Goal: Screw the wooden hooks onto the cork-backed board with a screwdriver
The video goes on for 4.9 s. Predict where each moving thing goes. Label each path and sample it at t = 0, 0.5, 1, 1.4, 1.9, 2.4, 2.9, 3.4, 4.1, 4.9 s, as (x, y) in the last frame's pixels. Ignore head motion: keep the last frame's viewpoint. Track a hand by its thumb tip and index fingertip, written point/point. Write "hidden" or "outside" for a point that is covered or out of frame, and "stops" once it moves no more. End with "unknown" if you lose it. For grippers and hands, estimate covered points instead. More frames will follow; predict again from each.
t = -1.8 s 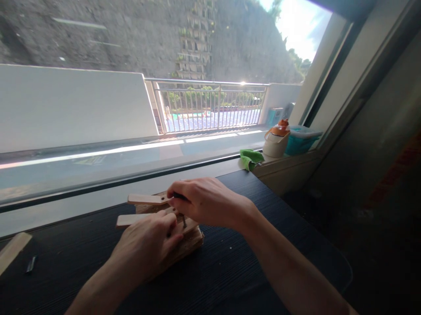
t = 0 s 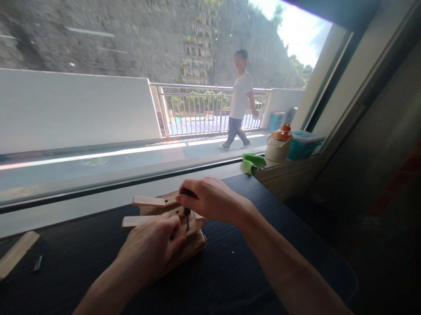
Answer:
black-handled screwdriver: (187, 205) (181, 208) (188, 204) (182, 207) (183, 205) (188, 203) (183, 205) (185, 204) (176, 210) (175, 205)
right hand: (179, 199)/(183, 200) (173, 214)/(172, 211) (181, 202)/(184, 202) (177, 211)/(174, 210) (177, 208)/(173, 209) (179, 196)/(187, 200) (175, 212)/(179, 210) (178, 202)/(180, 202) (169, 216)/(171, 212) (170, 210)/(172, 210)

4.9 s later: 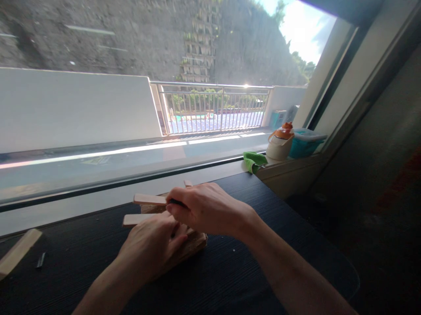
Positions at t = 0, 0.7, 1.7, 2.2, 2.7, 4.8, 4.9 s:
black-handled screwdriver: (176, 204) (188, 204) (190, 202) (190, 201) (181, 206) stops
right hand: (171, 209)/(173, 208) (175, 196)/(179, 198) (183, 192)/(187, 194) (181, 194)/(188, 196) (177, 208)/(172, 206) (172, 208)/(177, 206) (172, 206)/(180, 205)

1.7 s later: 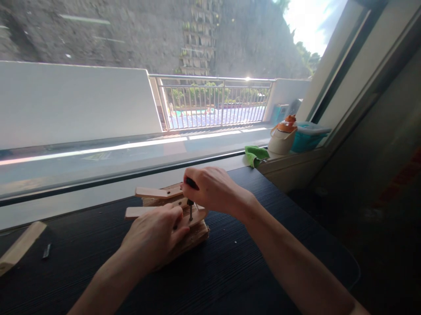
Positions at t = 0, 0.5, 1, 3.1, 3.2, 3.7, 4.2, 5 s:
black-handled screwdriver: (191, 194) (191, 194) (182, 198) (181, 197) (181, 195) (184, 197) (190, 195) (192, 193)
right hand: (184, 185)/(188, 186) (182, 187)/(189, 189) (178, 200)/(173, 199) (173, 200)/(178, 199) (173, 198)/(181, 197) (174, 199)/(175, 199) (183, 190)/(186, 192) (181, 189)/(190, 190)

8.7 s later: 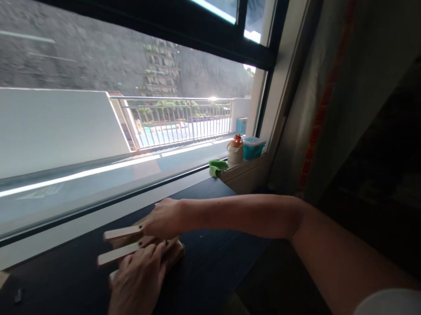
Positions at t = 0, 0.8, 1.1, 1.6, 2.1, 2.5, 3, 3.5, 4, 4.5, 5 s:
left hand: (155, 262)/(160, 245) (154, 271)/(165, 251) (153, 272)/(165, 252) (158, 271)/(166, 251) (154, 273)/(165, 250) (153, 273)/(165, 249) (153, 274)/(165, 250) (154, 271)/(165, 251) (154, 273)/(165, 249) (158, 271)/(166, 250) (158, 270)/(166, 251)
right hand: (157, 236)/(156, 240) (156, 233)/(162, 238) (157, 234)/(163, 239) (162, 233)/(160, 238) (160, 235)/(164, 237) (164, 225)/(170, 229) (165, 229)/(170, 231) (165, 234)/(171, 240) (168, 230)/(166, 241) (161, 232)/(163, 237) (153, 238)/(155, 237)

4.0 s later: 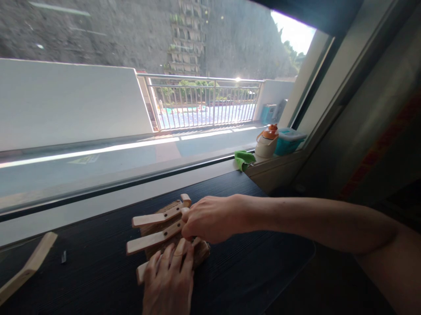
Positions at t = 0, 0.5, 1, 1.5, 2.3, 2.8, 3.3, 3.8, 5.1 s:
right hand: (200, 232)/(197, 242) (193, 233)/(193, 236) (184, 237)/(185, 235) (182, 232)/(185, 230) (182, 232)/(185, 232) (191, 228)/(195, 232) (193, 232)/(189, 236) (188, 226)/(192, 231) (187, 233)/(189, 233)

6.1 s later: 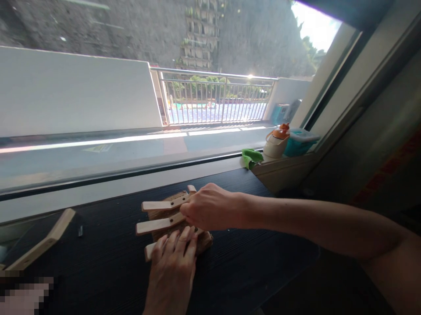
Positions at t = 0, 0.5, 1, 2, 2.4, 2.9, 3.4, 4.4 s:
right hand: (190, 216)/(194, 218) (195, 218)/(201, 221) (198, 222)/(200, 229) (197, 216)/(200, 222) (195, 218)/(193, 215) (191, 217)/(193, 216) (195, 218)/(195, 226) (192, 220)/(192, 223)

